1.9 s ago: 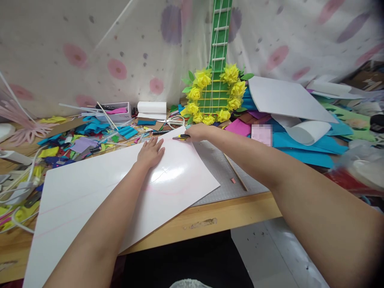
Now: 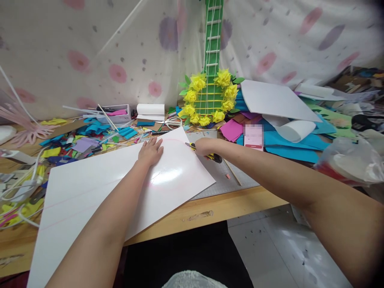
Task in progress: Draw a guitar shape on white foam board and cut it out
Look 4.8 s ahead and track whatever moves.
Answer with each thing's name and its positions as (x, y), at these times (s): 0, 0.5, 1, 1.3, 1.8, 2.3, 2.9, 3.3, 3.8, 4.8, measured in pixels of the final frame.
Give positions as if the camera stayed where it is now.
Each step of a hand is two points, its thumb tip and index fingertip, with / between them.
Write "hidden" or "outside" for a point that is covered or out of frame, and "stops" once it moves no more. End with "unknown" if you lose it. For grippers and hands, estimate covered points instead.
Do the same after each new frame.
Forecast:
white foam board with pink guitar outline: (121, 198) (121, 200) (123, 207) (124, 209) (125, 210) (123, 210) (135, 209) (142, 206) (145, 197) (95, 183)
yellow and black utility knife: (201, 151) (202, 148) (179, 137) (178, 139) (185, 142) (201, 147) (201, 144) (218, 154) (213, 151) (203, 145)
right hand: (201, 154)/(206, 159) (200, 153)/(204, 156) (182, 142)/(184, 141) (178, 145)/(183, 143) (185, 147)/(190, 146) (200, 151)/(204, 149) (200, 148)/(205, 143) (181, 144)/(186, 138) (185, 136)/(192, 135) (202, 151)/(206, 143)

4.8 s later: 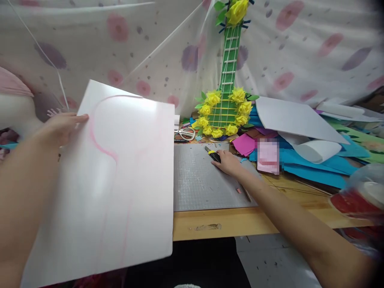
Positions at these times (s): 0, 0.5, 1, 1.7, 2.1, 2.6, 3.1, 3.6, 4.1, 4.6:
white foam board with pink guitar outline: (114, 180) (139, 142) (172, 172) (173, 175) (173, 174) (177, 176) (174, 180) (176, 176) (179, 176) (184, 179)
yellow and black utility knife: (215, 156) (225, 136) (169, 163) (142, 170) (141, 170) (139, 165) (139, 168) (150, 157) (152, 162) (158, 163)
left hand: (81, 116)/(81, 117) (88, 143)/(83, 138) (123, 164)/(109, 158) (121, 167)/(116, 160) (126, 166)/(110, 164) (126, 164)/(116, 163) (122, 164)/(117, 164) (127, 150)/(121, 147) (142, 161)/(148, 154) (147, 162)/(151, 155)
right hand: (213, 162)/(217, 154) (223, 129)/(220, 126) (165, 162)/(162, 153) (142, 171)/(141, 167) (142, 170)/(142, 168) (145, 167)/(144, 167) (148, 169)/(148, 169) (155, 160)/(153, 158) (157, 161)/(153, 162) (162, 161)/(157, 163)

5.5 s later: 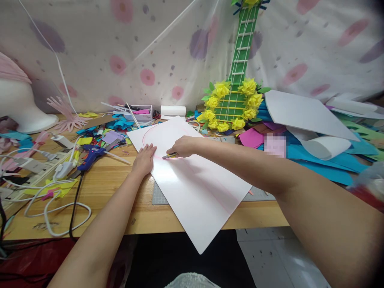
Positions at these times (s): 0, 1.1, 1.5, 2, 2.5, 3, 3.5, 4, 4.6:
white foam board with pink guitar outline: (189, 172) (191, 172) (191, 173) (190, 171) (192, 172) (179, 157) (169, 153) stops
yellow and black utility knife: (173, 155) (182, 155) (184, 155) (186, 155) (187, 156) (179, 142) (173, 143) stops
left hand: (151, 153)/(155, 147) (152, 153)/(156, 147) (152, 153)/(156, 147) (151, 153)/(156, 147) (152, 154)/(157, 148) (143, 155)/(143, 147) (169, 152)/(161, 141) unknown
right hand: (176, 155)/(171, 156) (186, 154)/(180, 156) (189, 154)/(181, 156) (192, 154)/(184, 156) (193, 155)/(184, 157) (186, 140)/(175, 144) (177, 140)/(167, 142) (178, 142)/(169, 142) (181, 143)/(173, 144)

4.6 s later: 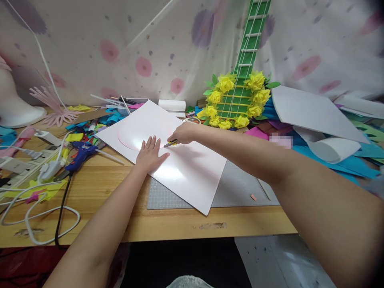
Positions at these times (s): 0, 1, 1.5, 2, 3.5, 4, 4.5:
white foam board with pink guitar outline: (167, 152) hidden hidden hidden (166, 151) (151, 143) (151, 143)
yellow and black utility knife: (173, 143) (175, 145) (177, 146) (179, 148) (188, 154) (180, 144) (181, 146)
right hand: (179, 142)/(170, 143) (181, 144)/(172, 145) (182, 146)/(173, 145) (183, 149)/(176, 147) (193, 157)/(187, 154) (182, 145)/(174, 141) (184, 148)/(176, 143)

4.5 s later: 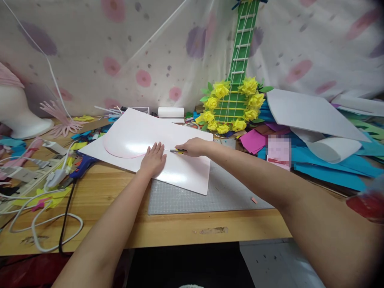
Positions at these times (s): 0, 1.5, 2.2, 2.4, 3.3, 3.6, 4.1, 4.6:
yellow and black utility knife: (181, 151) (194, 155) (201, 156) (203, 157) (215, 160) (220, 161) (236, 166) (230, 156)
right hand: (183, 153)/(176, 148) (197, 156)/(189, 151) (204, 158)/(195, 153) (206, 159)/(198, 153) (218, 161)/(208, 155) (225, 164)/(214, 157) (241, 169)/(229, 161) (230, 159)/(227, 148)

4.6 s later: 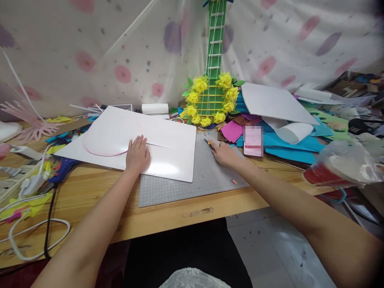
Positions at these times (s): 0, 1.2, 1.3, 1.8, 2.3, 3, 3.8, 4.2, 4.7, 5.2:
white foam board with pink guitar outline: (133, 142) (140, 141) (137, 139) (119, 123) (117, 59) (74, 30) (143, 90) (148, 90) (159, 88) (181, 109)
yellow and black utility knife: (211, 146) hidden hidden hidden (230, 167) stops
white foam board offcut with curved notch: hidden hidden hidden hidden hidden hidden hidden hidden (114, 118) (41, 113)
left hand: (147, 149)/(146, 138) (147, 169)/(160, 163) (145, 168)/(159, 161) (138, 163)/(156, 157) unknown
right hand: (212, 149)/(209, 140) (190, 132)/(188, 130) (189, 129)/(187, 127) (188, 122)/(188, 120) (196, 127)/(196, 122) (191, 130)/(190, 127) (194, 124)/(195, 120) (192, 123)/(191, 123) (192, 126)/(195, 122) (202, 129)/(201, 130)

